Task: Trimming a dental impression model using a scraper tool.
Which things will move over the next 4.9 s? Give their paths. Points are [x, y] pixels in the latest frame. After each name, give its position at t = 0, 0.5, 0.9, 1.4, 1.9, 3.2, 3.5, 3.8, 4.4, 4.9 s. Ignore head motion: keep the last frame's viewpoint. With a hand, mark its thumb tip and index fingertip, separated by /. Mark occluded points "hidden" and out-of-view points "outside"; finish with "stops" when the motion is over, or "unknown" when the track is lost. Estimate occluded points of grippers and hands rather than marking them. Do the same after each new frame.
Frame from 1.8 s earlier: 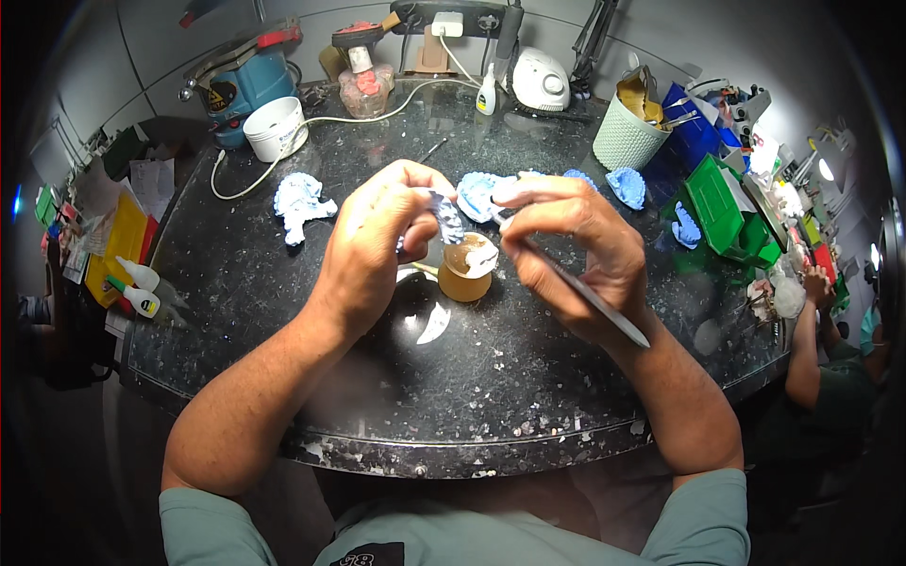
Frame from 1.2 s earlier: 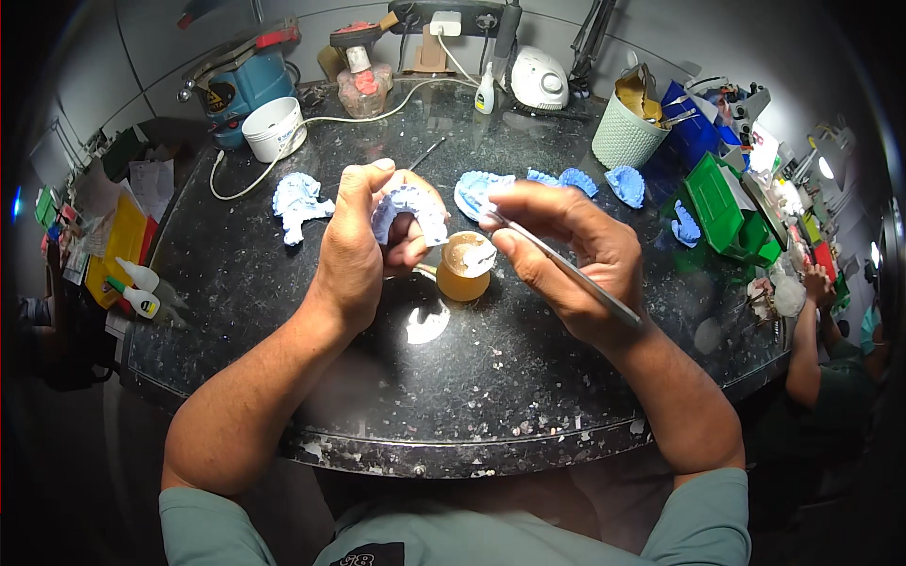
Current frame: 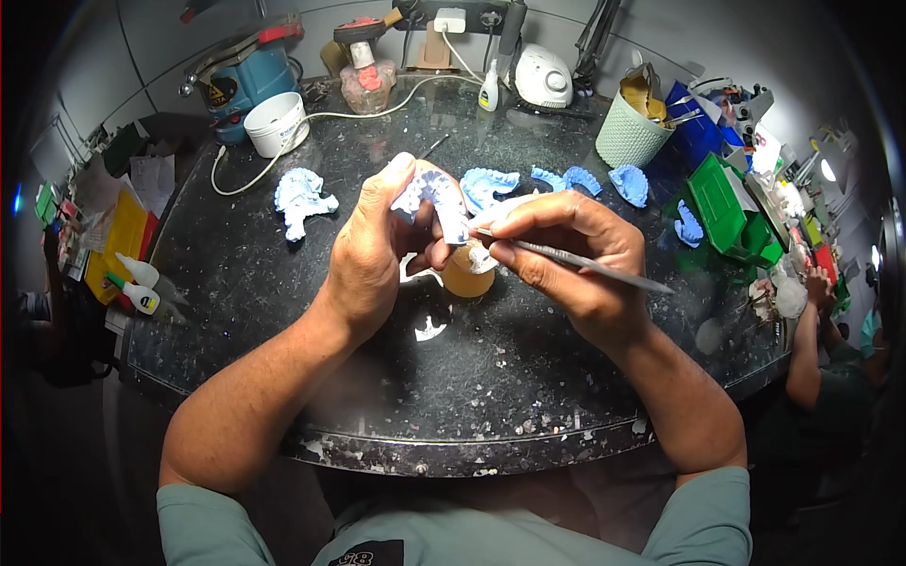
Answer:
pale blue horseshoe dental model: [436, 197] [435, 220] [436, 222] [436, 224] [428, 220] [426, 221] [433, 222] stops
flat metal scraper: [573, 260] [564, 302] [564, 299] [567, 298] [569, 301] [570, 305] [567, 301] [572, 297] stops
left hand: [396, 156]/[457, 200] [408, 166]/[457, 225] [409, 170]/[456, 232] [409, 171]/[455, 235] [392, 174]/[455, 230] [387, 176]/[457, 226] [403, 170]/[461, 231] [405, 174]/[461, 230] [404, 177]/[460, 232] [407, 183]/[459, 231]
right hand: [505, 257]/[503, 227] [511, 291]/[495, 273] [503, 294]/[496, 275] [503, 295]/[496, 275] [502, 297]/[499, 278] [508, 294]/[502, 277] stops

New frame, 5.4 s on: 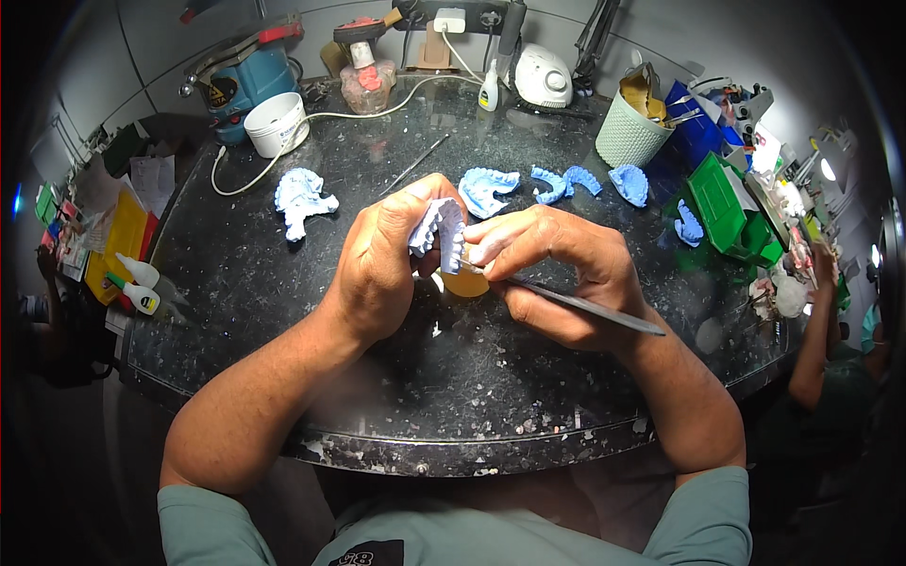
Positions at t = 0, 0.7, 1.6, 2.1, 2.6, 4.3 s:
pale blue horseshoe dental model: [440, 228] [440, 227] [441, 234] [438, 236] [421, 191] [434, 247]
flat metal scraper: [568, 300] [564, 301] [559, 293] [558, 295] [593, 262] [564, 311]
left hand: [415, 175]/[456, 229] [411, 173]/[452, 238] [428, 185]/[454, 237] [422, 187]/[451, 241] [391, 164]/[452, 206] [389, 171]/[451, 258]
right hand: [509, 288]/[503, 275] [507, 290]/[498, 273] [506, 295]/[498, 281] [501, 298]/[492, 285] [519, 254]/[517, 238] [498, 296]/[493, 281]

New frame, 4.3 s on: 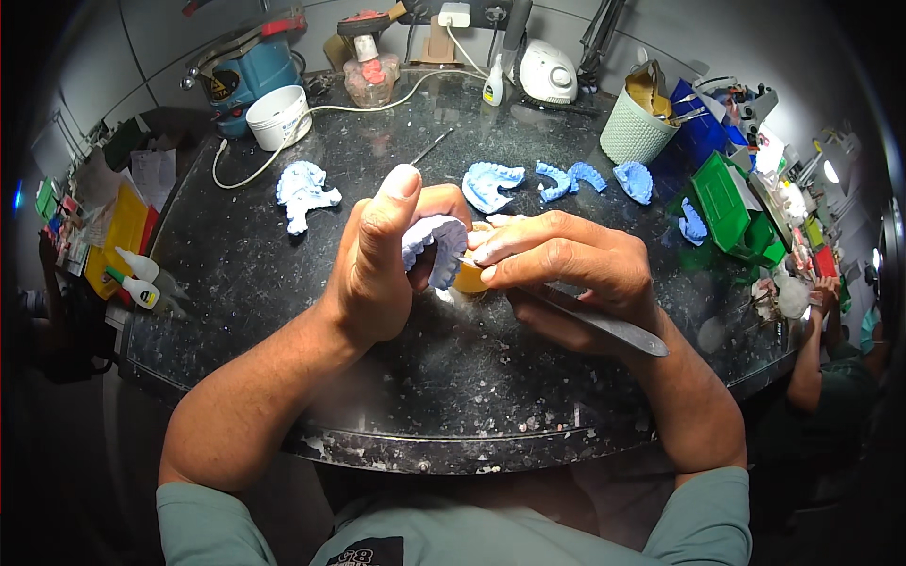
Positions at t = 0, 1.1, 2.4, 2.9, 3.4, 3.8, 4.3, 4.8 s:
left hand: [395, 163]/[455, 252] [396, 165]/[465, 244] [383, 163]/[464, 231] [393, 164]/[464, 240] [396, 174]/[465, 242] [395, 174]/[462, 240] [395, 170]/[462, 249] [400, 173]/[458, 252]
right hand: [503, 292]/[498, 276] [524, 285]/[510, 272] [513, 284]/[516, 268] [518, 284]/[514, 270] [528, 286]/[512, 275] [521, 289]/[512, 273] [514, 294]/[508, 277] [521, 294]/[503, 277]

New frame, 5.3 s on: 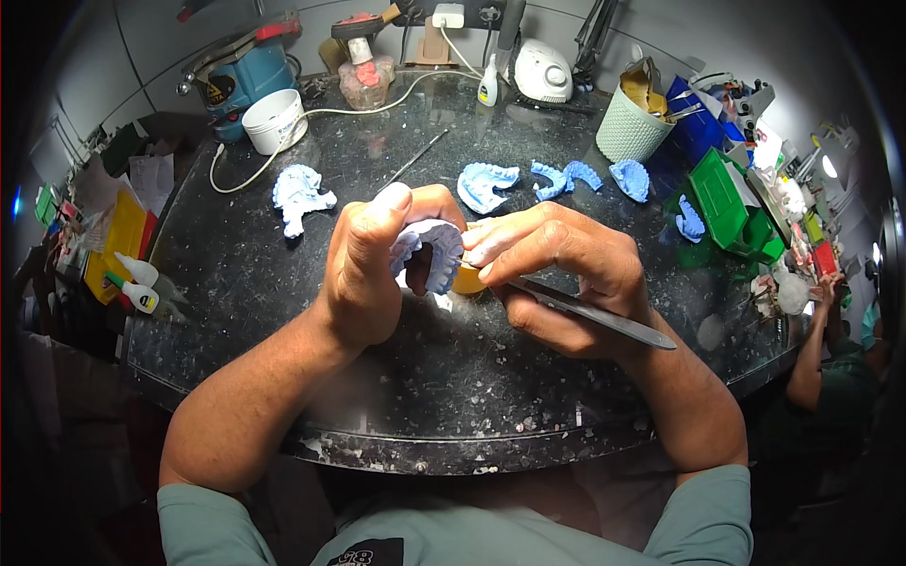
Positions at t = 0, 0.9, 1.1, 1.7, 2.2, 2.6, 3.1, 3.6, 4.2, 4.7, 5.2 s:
pale blue horseshoe dental model: [432, 242] [432, 235] [432, 239] [439, 250] [446, 229] [404, 176] [394, 183] [422, 245] hidden hidden hidden
flat metal scraper: [572, 304] [577, 300] [574, 302] [562, 314] [565, 338] [650, 258] [547, 228] [536, 221] [515, 206] stops
small amber cup: [467, 276] [467, 276] [467, 276] [467, 276] [467, 276] [467, 276] [467, 276] [478, 263] [482, 263] [467, 260] [458, 243]
white cotton wad: hidden hidden hidden hidden hidden [486, 248] [486, 248] [490, 255] [500, 236] [467, 269] [464, 253]
left hand: [391, 176]/[452, 251] [387, 167]/[456, 243] [387, 169]/[454, 249] [423, 185]/[446, 250] [416, 169]/[464, 238] [369, 134]/[424, 180] [387, 150]/[414, 165] [439, 231]/[434, 227] [503, 297]/[503, 225] [489, 285]/[476, 252] [484, 263]/[473, 240]
right hand: [504, 292]/[501, 276] [507, 289]/[505, 272] [512, 290]/[502, 277] [505, 292]/[499, 278] [536, 245]/[486, 257] [592, 215]/[572, 242] [543, 232]/[554, 230] [503, 258]/[499, 205] [476, 260]/[530, 243] [477, 287]/[493, 259] [481, 262]/[485, 243]

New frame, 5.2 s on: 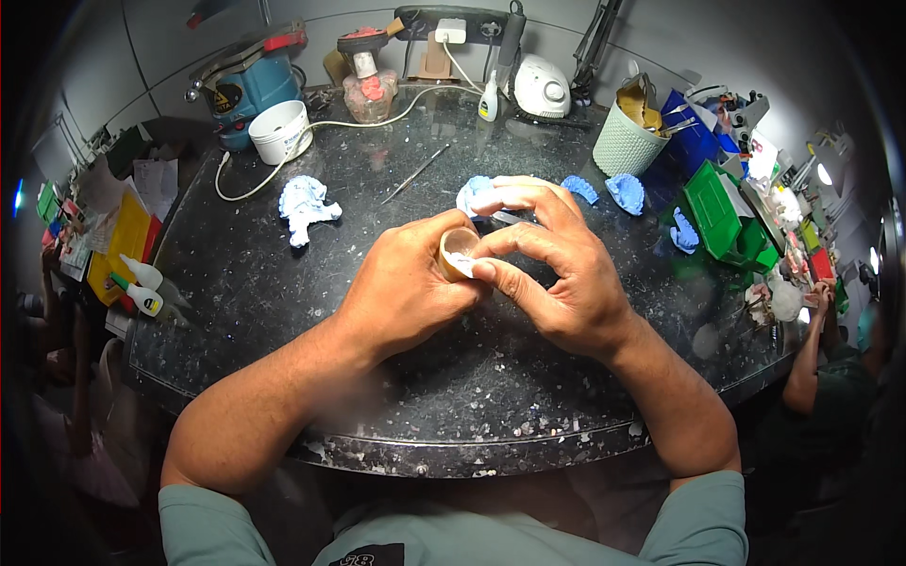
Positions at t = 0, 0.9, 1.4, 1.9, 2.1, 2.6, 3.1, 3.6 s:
small amber cup: [459, 255] [466, 265] [508, 329] stops
white cotton wad: [464, 265] [514, 213] [514, 212] [500, 228] [498, 223] [368, 144] [284, 101] hidden
left hand: [483, 275]/[473, 252] [512, 282]/[480, 261] [532, 377]/[534, 306] [503, 257]/[492, 250] [500, 251]/[493, 243] [420, 207]/[403, 204] [288, 101]/[283, 135] [481, 292]/[486, 227]
right hand: [480, 274]/[485, 255] [520, 214]/[528, 220] [526, 205]/[534, 213] [509, 232]/[505, 232] [507, 231]/[509, 234] [513, 255]/[538, 248] [530, 208]/[545, 219] [550, 187]/[561, 203]

